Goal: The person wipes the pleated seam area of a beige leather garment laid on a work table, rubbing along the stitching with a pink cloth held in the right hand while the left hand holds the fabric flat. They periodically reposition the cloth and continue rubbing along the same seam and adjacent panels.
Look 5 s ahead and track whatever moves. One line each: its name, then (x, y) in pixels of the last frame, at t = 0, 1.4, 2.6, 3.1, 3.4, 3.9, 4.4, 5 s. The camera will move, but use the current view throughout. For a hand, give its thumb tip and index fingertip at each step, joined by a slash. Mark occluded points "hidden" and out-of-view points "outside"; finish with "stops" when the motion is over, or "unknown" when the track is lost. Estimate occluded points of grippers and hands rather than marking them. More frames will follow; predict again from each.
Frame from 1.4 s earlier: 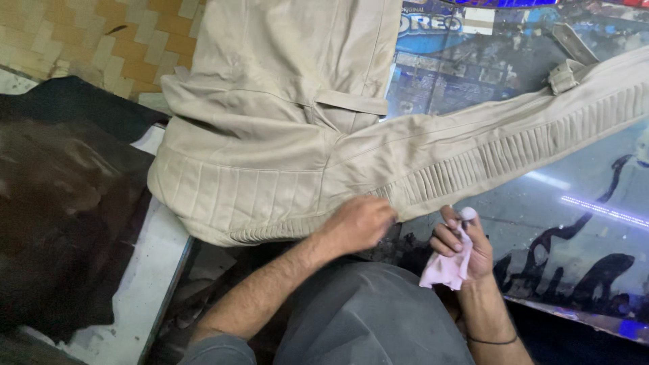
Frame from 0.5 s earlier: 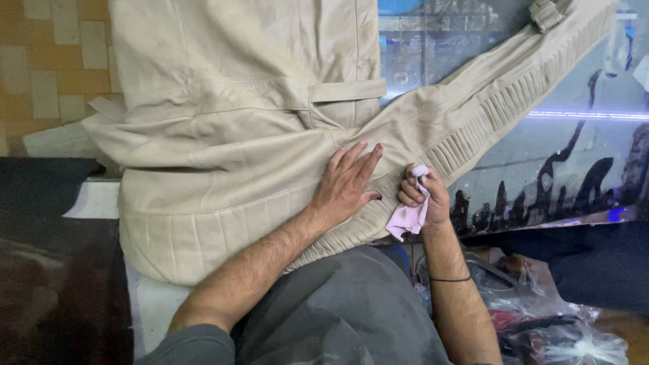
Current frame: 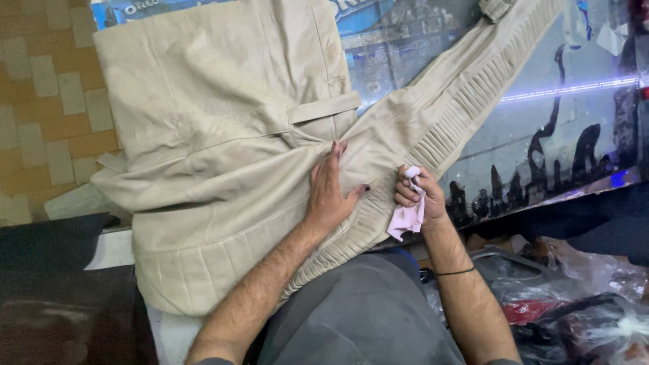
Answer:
pink cloth: (409, 211) (367, 170) (377, 155) (375, 163) (376, 158) (373, 162) (372, 173) (365, 169)
left hand: (369, 191)/(338, 142) (369, 205)/(355, 146) (366, 190)/(370, 135) (365, 190)/(370, 135) stops
right hand: (418, 176)/(409, 176) (375, 192)/(369, 171) (375, 185)/(371, 170) (373, 187)/(371, 167) (372, 186)/(369, 167) (373, 188)/(370, 170) (376, 180)/(370, 168) (372, 186)/(364, 171)

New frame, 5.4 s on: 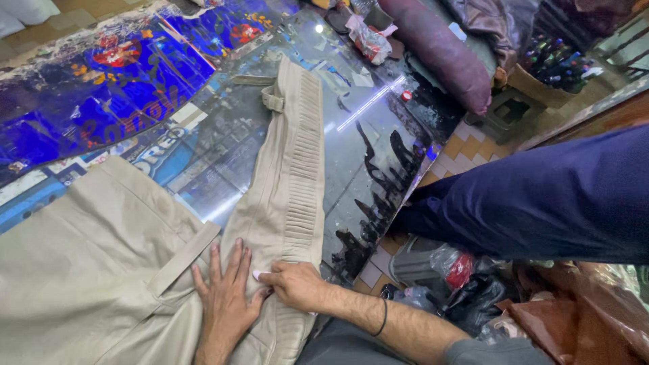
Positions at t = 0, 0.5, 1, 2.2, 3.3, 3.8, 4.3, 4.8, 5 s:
pink cloth: (259, 275) (270, 275) (270, 268) (266, 262) (266, 221) (284, 264) (279, 274) (281, 254) (283, 245)
left hand: (267, 291)/(247, 246) (265, 289)/(246, 247) (250, 247)/(253, 233) (256, 274)/(249, 232) (234, 262)/(237, 215) (272, 276)/(270, 223) (272, 284)/(263, 225) stops
right hand: (273, 286)/(256, 276) (284, 287)/(269, 279) (285, 284)/(268, 271) (277, 276)/(266, 261) (280, 237)/(271, 229) (295, 284)/(283, 269) (290, 285)/(281, 271) (288, 279)/(285, 266) (290, 274)/(286, 261)

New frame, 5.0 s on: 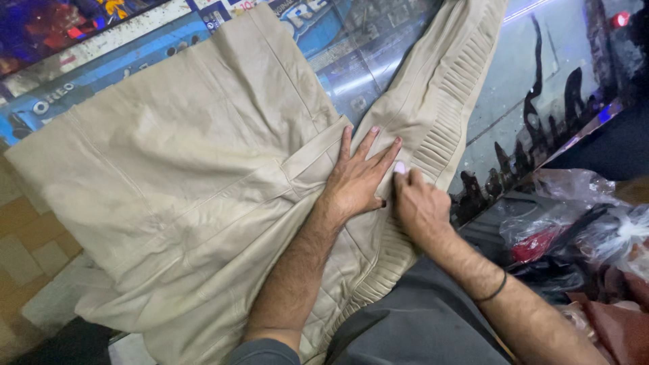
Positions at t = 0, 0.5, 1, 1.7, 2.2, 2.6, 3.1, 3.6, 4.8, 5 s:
pink cloth: (401, 168) (393, 189) (389, 182) (385, 191) (392, 159) (388, 199) (393, 175) (371, 204) (406, 210) (437, 214)
left hand: (380, 205)/(398, 139) (379, 206)/(397, 138) (380, 206)/(397, 137) (382, 203)/(396, 136) (380, 207)/(395, 136) (380, 207)/(395, 136) (379, 207)/(396, 137) (353, 155)/(380, 122) (355, 146)/(368, 110) (356, 145)/(375, 111)
right hand: (400, 201)/(397, 186) (402, 197)/(397, 183) (393, 206)/(387, 189) (390, 199)/(384, 186) (399, 183)/(392, 170) (399, 219)/(387, 201) (396, 200)/(387, 186) (384, 224)/(368, 206) (407, 184)/(398, 168) (432, 179)/(425, 166)

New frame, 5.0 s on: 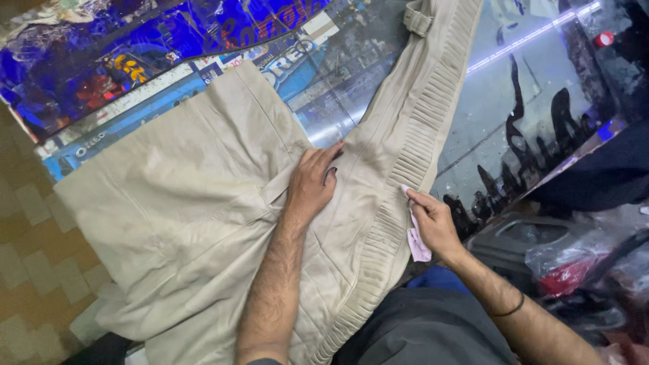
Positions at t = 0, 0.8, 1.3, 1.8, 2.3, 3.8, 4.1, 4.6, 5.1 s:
pink cloth: (417, 237) (389, 152) (509, 160) (628, 77) (620, 74) (482, 174) (413, 169) (418, 175) (409, 217)
beige leather jacket: (289, 215) (289, 215) (289, 215) (289, 215) (289, 215) (296, 197) (285, 206) (280, 210) (281, 212)
left hand: (331, 173)/(343, 142) (335, 162)/(343, 130) (368, 224)/(345, 198) (374, 223)/(346, 203) (423, 201)/(386, 174) (437, 181)/(433, 154) (416, 225)/(423, 200) (374, 257)/(367, 236) (370, 228)/(341, 202)
right hand: (410, 203)/(403, 191) (395, 168)/(382, 149) (501, 137)/(490, 123) (631, 39)/(617, 35) (628, 34)/(613, 29) (482, 130)/(470, 125) (413, 132)/(400, 126) (418, 135)/(404, 127) (418, 171)/(405, 162)

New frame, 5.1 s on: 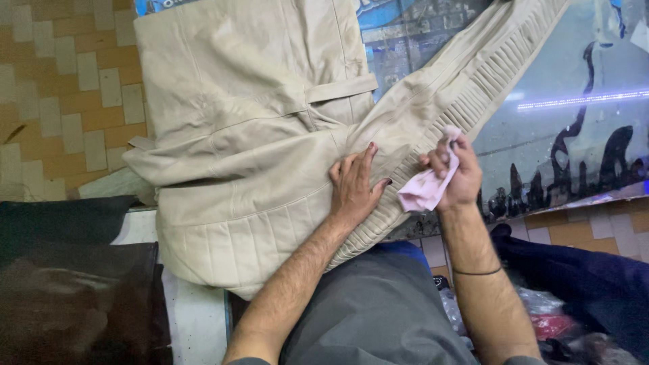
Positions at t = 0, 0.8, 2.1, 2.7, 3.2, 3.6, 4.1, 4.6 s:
pink cloth: (428, 186) (411, 208) (397, 161) (398, 172) (393, 163) (385, 161) (396, 157) (391, 158)
left hand: (386, 184)/(372, 144) (367, 168)/(377, 156) (383, 198)/(376, 148) (394, 183)/(383, 149) (397, 179)/(373, 141) (403, 181)/(372, 134) stops
right hand: (455, 143)/(446, 131) (421, 176)/(410, 165) (397, 187)/(390, 174) (407, 185)/(394, 172) (414, 163)/(400, 161) (409, 157)/(392, 157) (413, 151)/(393, 158) (412, 150)/(397, 156)

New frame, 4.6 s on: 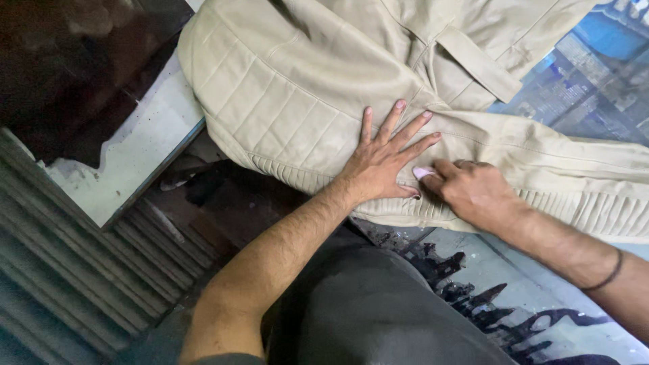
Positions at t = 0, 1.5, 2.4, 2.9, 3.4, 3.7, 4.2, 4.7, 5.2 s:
pink cloth: (423, 173) (415, 175) (420, 184) (380, 228) (382, 175) (387, 170) (381, 179) (395, 182) (399, 187)
beige leather jacket: (408, 71) (408, 71) (408, 71) (408, 71) (394, 77) (391, 82) (377, 92) (376, 89) (369, 88)
left hand: (410, 197)/(439, 135) (410, 197)/(440, 134) (413, 199)/(439, 136) (385, 192)/(434, 144) (387, 150)/(432, 152) (430, 171)/(449, 180) (439, 157)/(466, 174) (438, 186)/(452, 182) (453, 183)/(458, 186)
right hand: (446, 187)/(430, 177) (435, 189)/(417, 176) (424, 199)/(420, 183) (401, 201)/(412, 185) (359, 185)/(383, 174) (357, 177)/(382, 169) (358, 181)/(386, 176) (366, 185)/(392, 179) (381, 189)/(402, 181)

